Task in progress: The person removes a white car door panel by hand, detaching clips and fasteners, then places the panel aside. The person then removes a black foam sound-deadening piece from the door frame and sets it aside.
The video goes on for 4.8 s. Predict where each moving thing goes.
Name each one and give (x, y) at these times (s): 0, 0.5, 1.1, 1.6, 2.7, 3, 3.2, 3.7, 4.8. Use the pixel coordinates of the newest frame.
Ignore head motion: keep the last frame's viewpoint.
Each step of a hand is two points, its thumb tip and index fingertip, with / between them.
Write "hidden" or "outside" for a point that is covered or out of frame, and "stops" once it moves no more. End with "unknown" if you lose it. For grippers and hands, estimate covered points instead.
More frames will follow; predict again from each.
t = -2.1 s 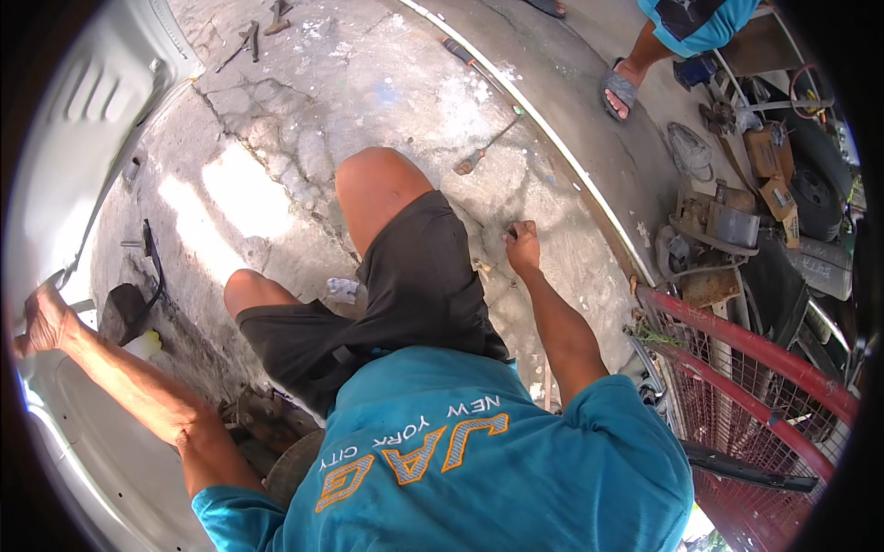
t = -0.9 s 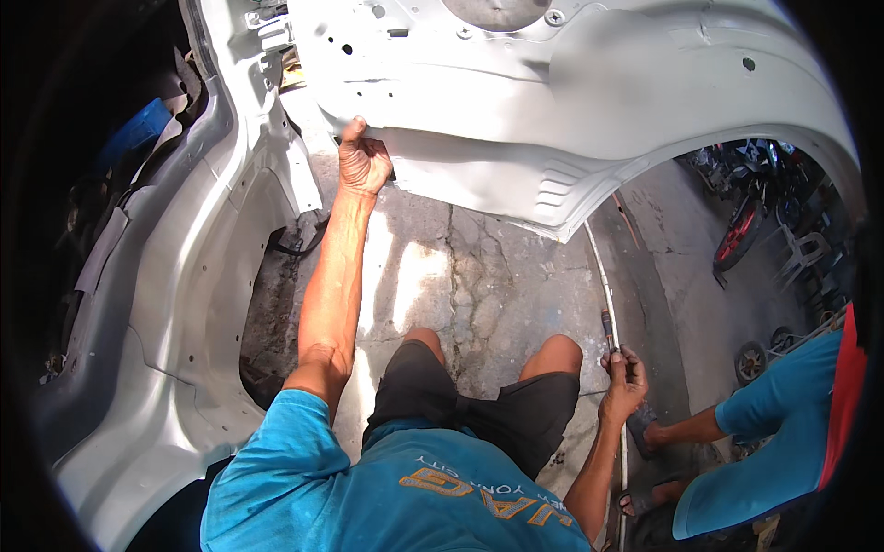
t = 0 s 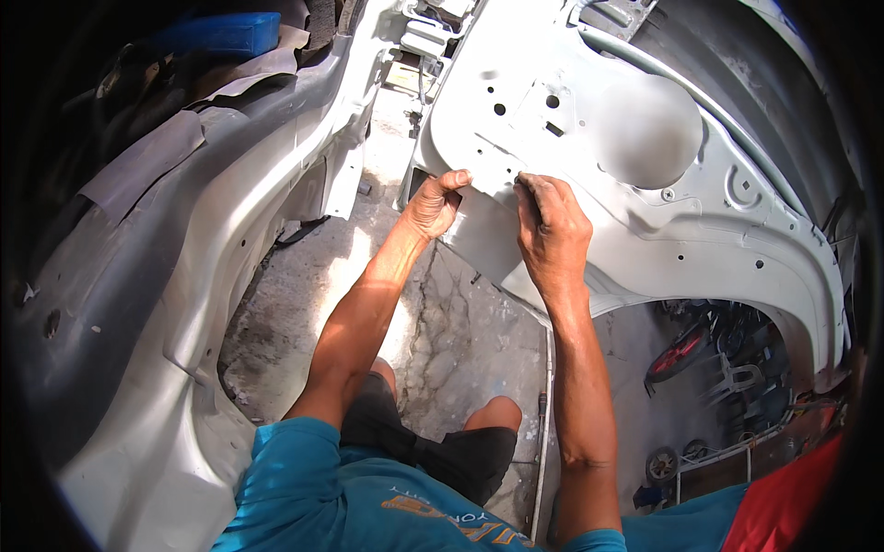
left hand: (465, 176)/(462, 171) (465, 179)/(468, 172) (434, 172)/(442, 167) (446, 175)/(454, 164) (459, 177)/(461, 166) (456, 176)/(458, 170) (463, 175)/(459, 172) (464, 172)/(466, 171) (466, 178)/(472, 165)
right hand: (525, 197)/(524, 175) (518, 196)/(516, 174) (479, 194)/(490, 180) (488, 200)/(494, 190) (509, 197)/(509, 186) stops

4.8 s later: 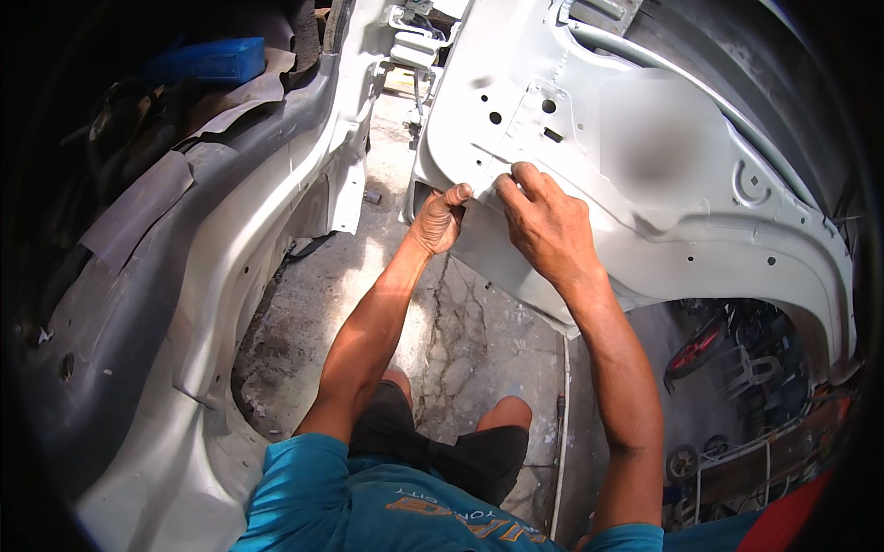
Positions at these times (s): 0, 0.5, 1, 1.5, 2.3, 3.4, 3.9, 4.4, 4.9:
left hand: (467, 187)/(474, 172) (468, 189)/(473, 172) (471, 187)/(478, 175) (472, 187)/(478, 177) (474, 184)/(482, 180) (458, 182)/(473, 167) (452, 180)/(474, 169) (455, 177)/(475, 170) (392, 138)/(411, 122)
right hand: (514, 204)/(512, 190) (512, 197)/(514, 191) (518, 200)/(522, 194) (512, 202)/(519, 184) (514, 199)/(519, 191) (519, 197)/(516, 186) (520, 199)/(519, 191) (508, 188)/(515, 183) (531, 394)/(533, 396)

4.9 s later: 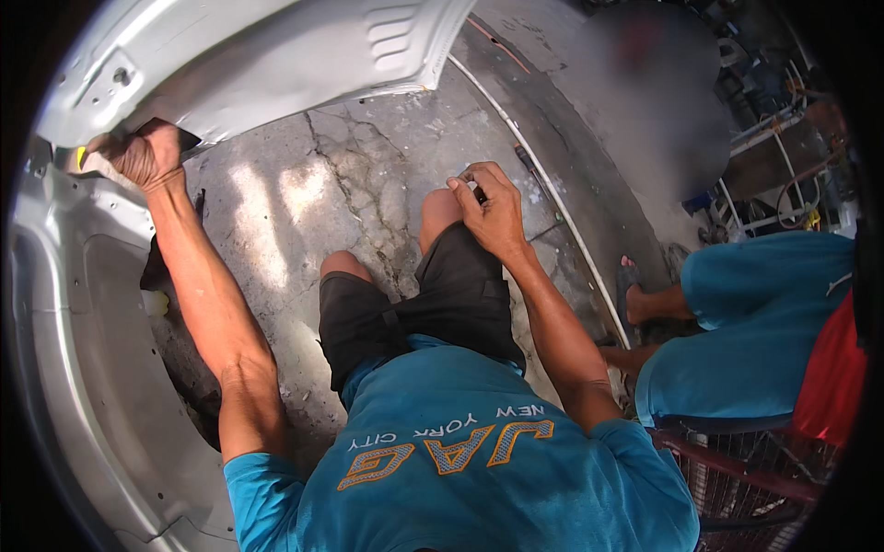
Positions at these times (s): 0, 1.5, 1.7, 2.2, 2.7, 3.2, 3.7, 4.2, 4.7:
small dark metal bolt: (478, 192) (535, 329) (538, 326) (565, 228) (141, 84) hidden hidden hidden hidden
right hand: (464, 187)/(471, 186) (529, 331)/(535, 329) (535, 325)/(540, 326) (564, 231)/(566, 227) (172, 77)/(131, 85) (154, 68)/(133, 71) (147, 78)/(135, 80) (153, 79)/(146, 75) (153, 82)/(142, 80)

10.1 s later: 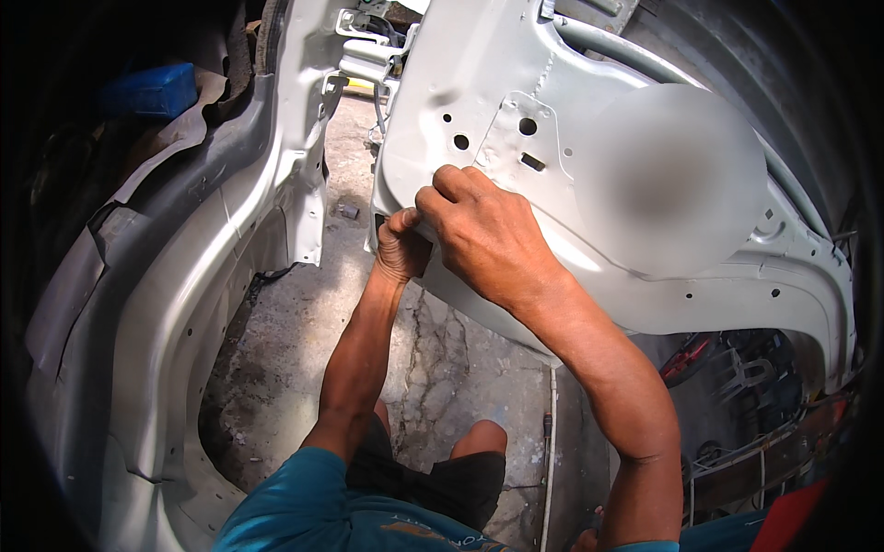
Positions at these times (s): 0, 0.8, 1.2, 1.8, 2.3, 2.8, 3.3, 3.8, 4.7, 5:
right hand: (441, 223)/(440, 209) (444, 222)/(451, 213) (443, 280)/(444, 267) (501, 285)/(494, 265) (494, 243)/(493, 219) stops

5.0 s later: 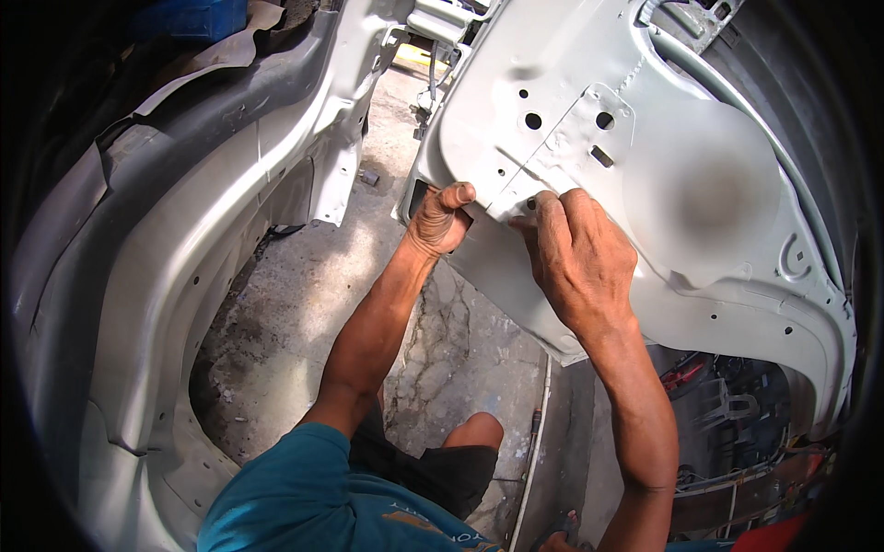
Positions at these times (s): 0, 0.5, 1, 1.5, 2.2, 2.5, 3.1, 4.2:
small metal bolt with washer: (530, 204) (531, 203) (531, 203) (531, 204) (531, 205) (532, 271) (528, 359) (492, 435)
left hand: (469, 188)/(481, 154) (470, 189)/(479, 154) (468, 189)/(482, 156) (469, 189)/(482, 155) (469, 188)/(483, 156) (471, 189)/(485, 155) (467, 199)/(475, 158) (474, 230)/(489, 180)
right hand: (543, 231)/(544, 206) (543, 232)/(542, 206) (543, 230)/(544, 205) (543, 230)/(541, 205) (547, 231)/(547, 202) (542, 230)/(540, 203) (526, 369)/(530, 354) (491, 441)/(491, 436)

